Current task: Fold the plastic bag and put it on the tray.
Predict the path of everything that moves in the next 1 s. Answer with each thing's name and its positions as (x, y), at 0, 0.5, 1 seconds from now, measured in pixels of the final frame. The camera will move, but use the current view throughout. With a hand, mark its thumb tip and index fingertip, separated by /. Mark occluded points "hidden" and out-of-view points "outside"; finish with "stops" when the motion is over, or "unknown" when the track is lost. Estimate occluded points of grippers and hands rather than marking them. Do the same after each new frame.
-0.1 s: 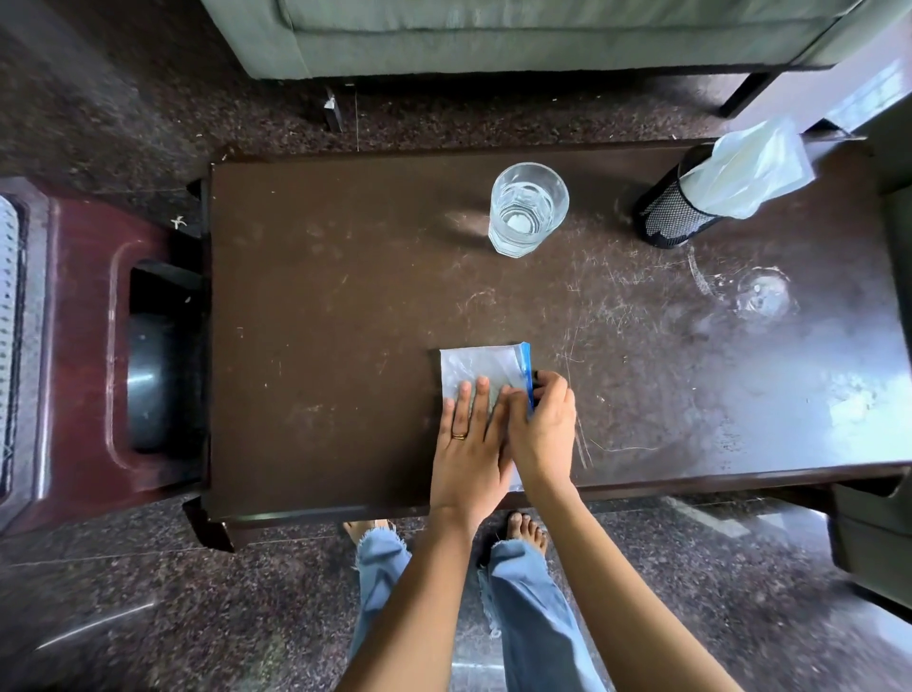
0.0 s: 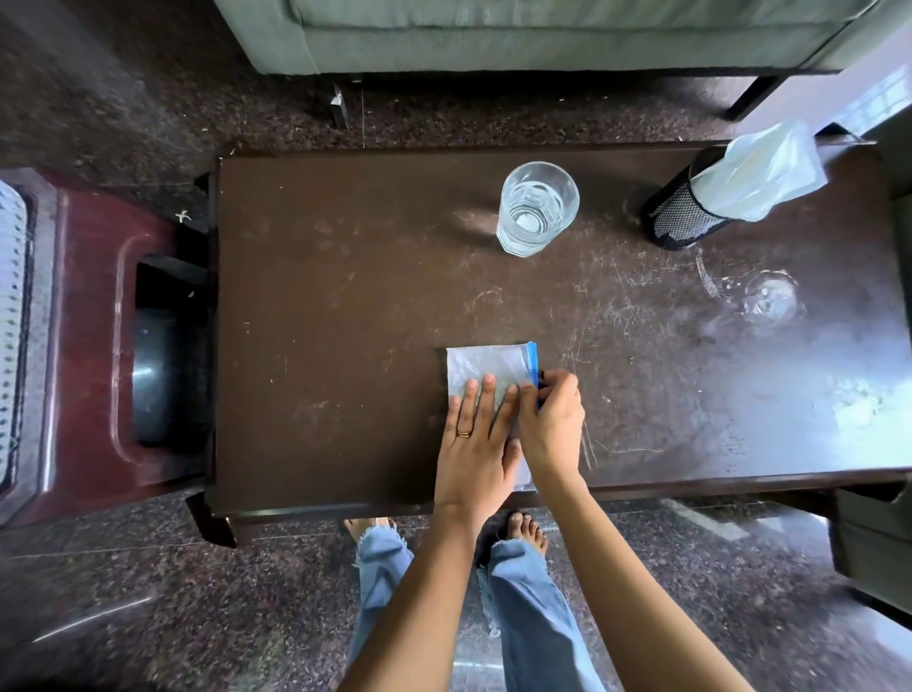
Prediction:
clear plastic bag with blue zip: (493, 414) (443, 403) (134, 291)
left hand: (511, 438)/(506, 389) (429, 375)/(404, 356) (78, 276)/(90, 275)
right hand: (533, 388)/(540, 386) (486, 373)/(490, 392) (241, 306)/(209, 289)

